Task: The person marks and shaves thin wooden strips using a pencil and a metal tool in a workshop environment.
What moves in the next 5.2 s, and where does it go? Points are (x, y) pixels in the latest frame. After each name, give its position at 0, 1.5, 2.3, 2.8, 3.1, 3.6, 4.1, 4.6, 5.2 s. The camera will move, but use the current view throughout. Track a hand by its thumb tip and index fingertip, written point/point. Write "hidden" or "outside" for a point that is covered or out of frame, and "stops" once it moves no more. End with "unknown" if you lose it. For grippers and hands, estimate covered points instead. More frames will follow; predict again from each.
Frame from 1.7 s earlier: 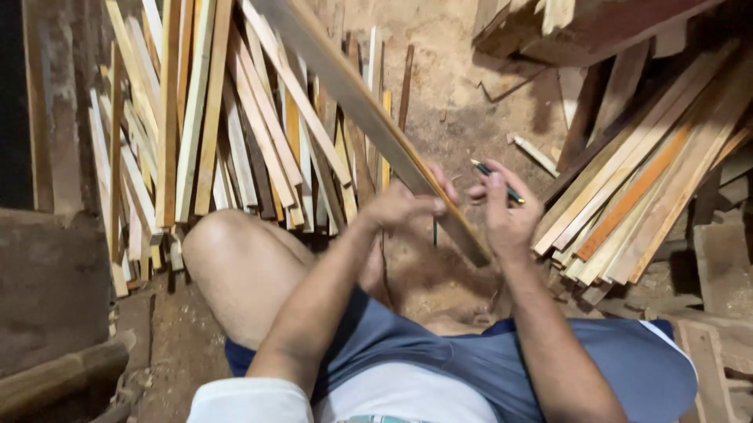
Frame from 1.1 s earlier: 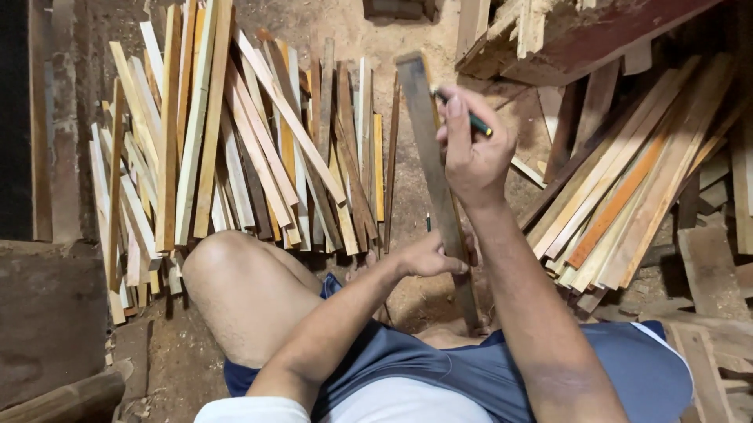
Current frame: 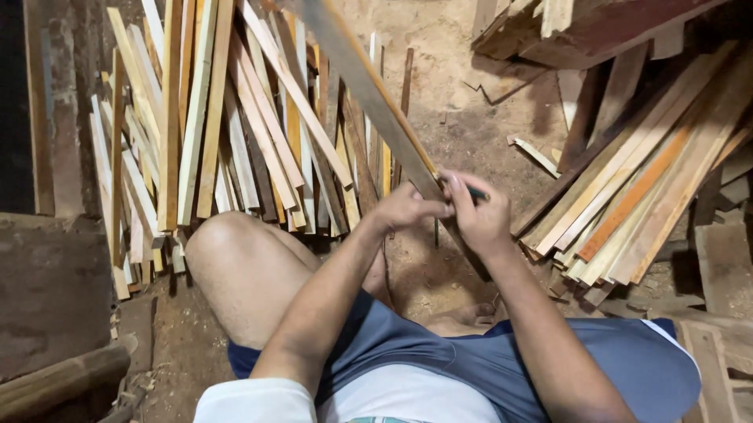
long flat metal ruler: (386, 123) (392, 133) (479, 144) (481, 174) (479, 177) (444, 145) (355, 135) (385, 100) (380, 95)
dark green pencil: (466, 188) hidden hidden hidden (567, 210) (490, 218) (413, 226) (426, 206) (445, 206)
golden tan wooden strip: (398, 118) (414, 151) (564, 180) (612, 127) (560, 134) stops
dark brown wooden strip: hidden hidden hidden hidden hidden hidden hidden (299, 100) (340, 88)
left hand: (449, 221)/(455, 200) (442, 194)/(441, 164) (482, 204)/(479, 198) (471, 198)/(476, 208) (466, 196)/(470, 214) (433, 191)/(435, 204) (341, 151)/(320, 158) (376, 175)/(368, 161) (397, 154)/(387, 138)
right hand: (451, 176)/(442, 175) (466, 212)/(465, 202) (506, 240)/(516, 240) (552, 204)/(573, 193) (558, 202)/(575, 196) (437, 234)/(432, 229) (392, 229)/(405, 206) (405, 207)/(418, 187) (419, 214)/(435, 187)

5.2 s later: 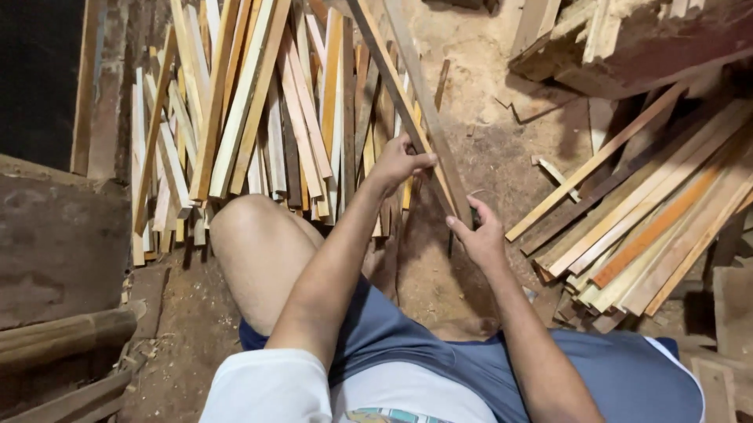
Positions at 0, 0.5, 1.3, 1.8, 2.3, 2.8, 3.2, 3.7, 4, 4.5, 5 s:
long flat metal ruler: (426, 100) (470, 108) (436, 112) (383, 113) (389, 119) (438, 122) (426, 122) (384, 110) (460, 132) (497, 184) (491, 169)
dark green pencil: (475, 217) (491, 208) (486, 215) (477, 227) (481, 234) (484, 176) (505, 216) (523, 239) (523, 190) (536, 94) (536, 135)
dark brown wooden strip: (394, 88) (347, 126) stops
orange wooden strip: hidden hidden (375, 111) (391, 110) (395, 115) (440, 120) (421, 120) (374, 104) (456, 131) (498, 190) (492, 168)
left hand: (435, 160)/(427, 143) (419, 153)/(425, 141) (439, 173)/(435, 164) (459, 204)/(452, 178) (453, 196)/(447, 168) (475, 232)/(480, 201) (470, 208)/(467, 179) (422, 159)/(414, 130) (493, 242)/(498, 207) (487, 273)/(503, 262) (495, 266)/(501, 258)
right hand: (448, 222)/(467, 197) (467, 204)/(485, 186) (461, 216)/(474, 195) (459, 234)/(469, 213) (466, 236)/(474, 218) (478, 162)/(470, 157) (493, 203)/(482, 199) (512, 232)/(508, 230) (523, 179)/(515, 169) (531, 87)/(524, 69) (526, 115)/(511, 107)

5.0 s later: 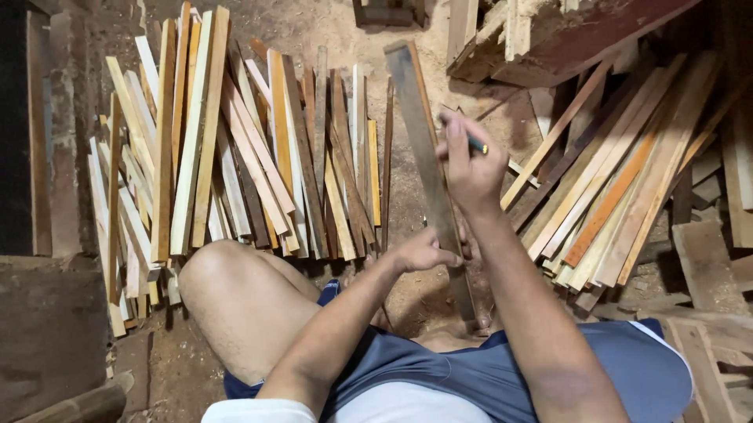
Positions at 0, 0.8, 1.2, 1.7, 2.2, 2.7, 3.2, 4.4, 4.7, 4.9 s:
long flat metal ruler: (431, 176) (390, 142) (349, 138) (428, 132) (416, 164) (406, 191) stops
dark green pencil: (466, 136) (456, 192) (474, 218) (462, 227) hidden hidden hidden hidden hidden hidden
orange wooden strip: (442, 170) (402, 138) (359, 131) (381, 164) (393, 167) (538, 181) (598, 152) hidden hidden hidden
left hand: (464, 265)/(469, 256) (444, 241)/(453, 215) (419, 200)/(409, 173) (410, 192)/(404, 179) (415, 209)/(409, 191) (474, 254)/(473, 227) (442, 238)/(439, 218) (299, 200)/(296, 199) (347, 201)/(342, 192) (355, 187)/(349, 180)
right hand: (452, 119)/(438, 115) (447, 181)/(436, 177) (463, 205)/(454, 201) (446, 224)/(458, 206) (430, 235)/(438, 231) (487, 235)/(488, 238) (560, 190)/(583, 184) (347, 222)/(353, 207) (357, 202)/(359, 200) (366, 212)/(368, 209)

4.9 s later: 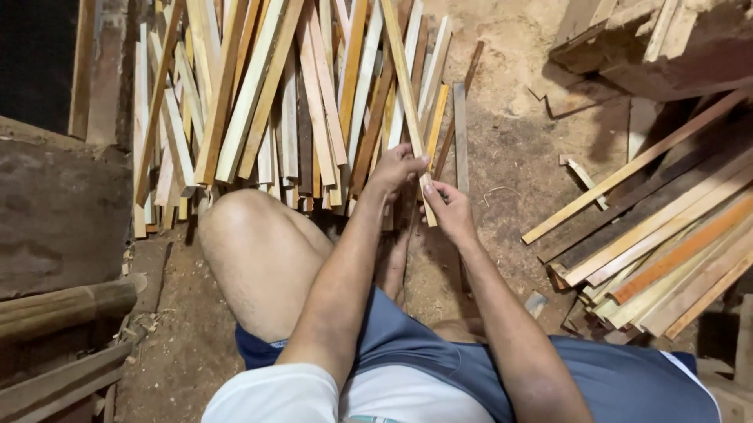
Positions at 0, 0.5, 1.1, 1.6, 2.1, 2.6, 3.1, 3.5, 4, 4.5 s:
long flat metal ruler: (462, 174) (462, 174) (448, 95) (418, 97) (411, 105) (422, 103) (439, 96) (439, 102) (414, 95) (446, 104)
dark green pencil: hidden hidden hidden (485, 214) (485, 223) (522, 210) (514, 206) (515, 184) (526, 219) (524, 178)
pale yellow wooden strip: (406, 100) (435, 116) (433, 114) (425, 99) (418, 104) (435, 102) (456, 95) (458, 102) (439, 95) (468, 104)
left hand: (426, 159)/(418, 149) (446, 170)/(435, 156) (445, 194)/(459, 163) (473, 203)/(474, 176) (469, 201)/(466, 171) (475, 207)/(480, 176) (487, 218)/(499, 185) (490, 216)/(504, 184) (489, 188)/(488, 150) (501, 228)/(515, 191)
right hand: (429, 189)/(429, 185) (457, 244)/(474, 242) (462, 215)/(473, 199) (462, 219)/(475, 200) (466, 228)/(479, 212) (525, 200)/(524, 182) (505, 198)/(499, 191) (491, 169)/(489, 166) (507, 206)/(505, 201) (509, 163)/(505, 158)

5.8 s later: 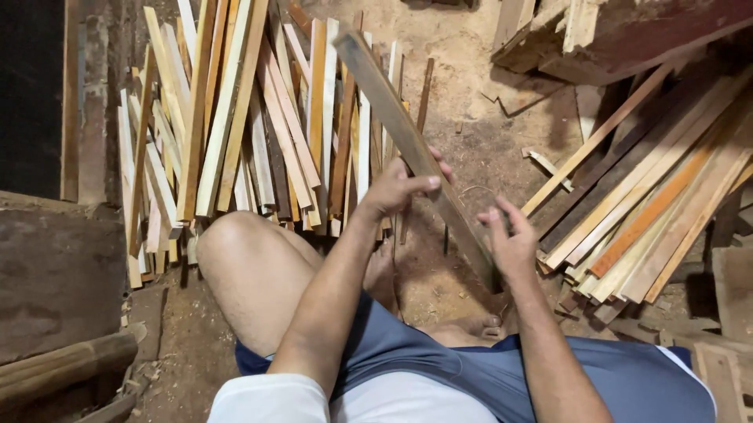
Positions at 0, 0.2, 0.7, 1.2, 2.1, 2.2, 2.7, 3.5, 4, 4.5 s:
long flat metal ruler: (418, 159) (452, 188) (451, 188) (461, 196) (391, 123) (406, 128) (475, 152) (458, 193) stops
dark green pencil: (504, 221) (510, 168) (489, 193) (500, 153) (481, 226) hidden hidden hidden hidden hidden
pale yellow wooden strip: (426, 153) (471, 183) (469, 181) (484, 192) (413, 126) (421, 135) (435, 178) (592, 184) (654, 158) (609, 162)
left hand: (442, 182)/(442, 153) (473, 222)/(478, 192) (466, 222)/(474, 201) (480, 235)/(490, 210) (430, 154)/(423, 134) (439, 150)/(431, 136) (415, 160)/(437, 169) (496, 222)/(495, 212) (459, 210)/(458, 201) (408, 182)/(403, 180)
right hand: (494, 211)/(498, 196) (503, 153)/(496, 141) (478, 177)/(469, 176) (490, 134)/(476, 134) (448, 239)/(475, 198) (448, 236)/(461, 213) (456, 223)/(473, 214) (506, 225)/(507, 226) (595, 190)/(606, 205) (499, 195)/(504, 192)

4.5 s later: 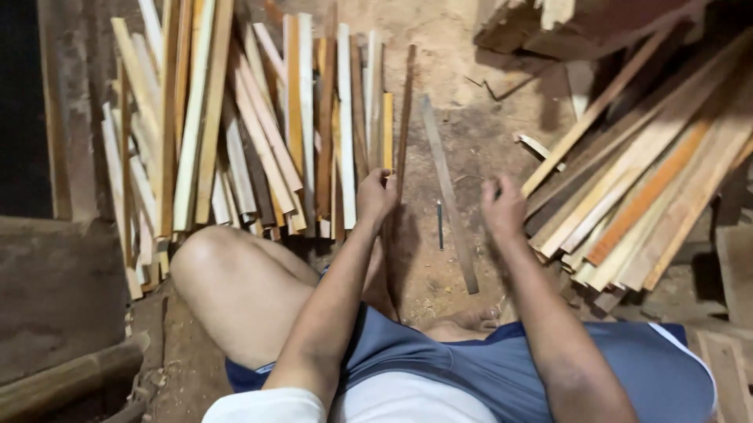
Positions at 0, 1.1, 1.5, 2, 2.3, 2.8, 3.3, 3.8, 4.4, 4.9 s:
long flat metal ruler: (447, 194) (447, 194) (447, 194) (447, 194) (434, 137) (431, 79) (363, 104) (363, 104) (366, 97) (368, 99)
dark green pencil: hidden (426, 198) hidden hidden hidden (474, 211) (447, 228) stops
light brown wooden strip: hidden (384, 73) (354, 109) (359, 113) (358, 110) (372, 117) (372, 111) (369, 109) (372, 102) (375, 103)
left hand: (394, 177)/(389, 174) (408, 179)/(401, 159) (399, 166)/(387, 151) (411, 178)/(402, 164) (412, 176)/(404, 167) (421, 175)/(421, 180) (442, 203)/(437, 185) (440, 202)/(436, 182) stops
right hand: (488, 184)/(493, 180) (410, 202)/(416, 191) (430, 216)/(427, 215) (448, 249)/(463, 244) (435, 224)/(453, 206) (452, 203)/(464, 186) (429, 229)/(440, 208) stops

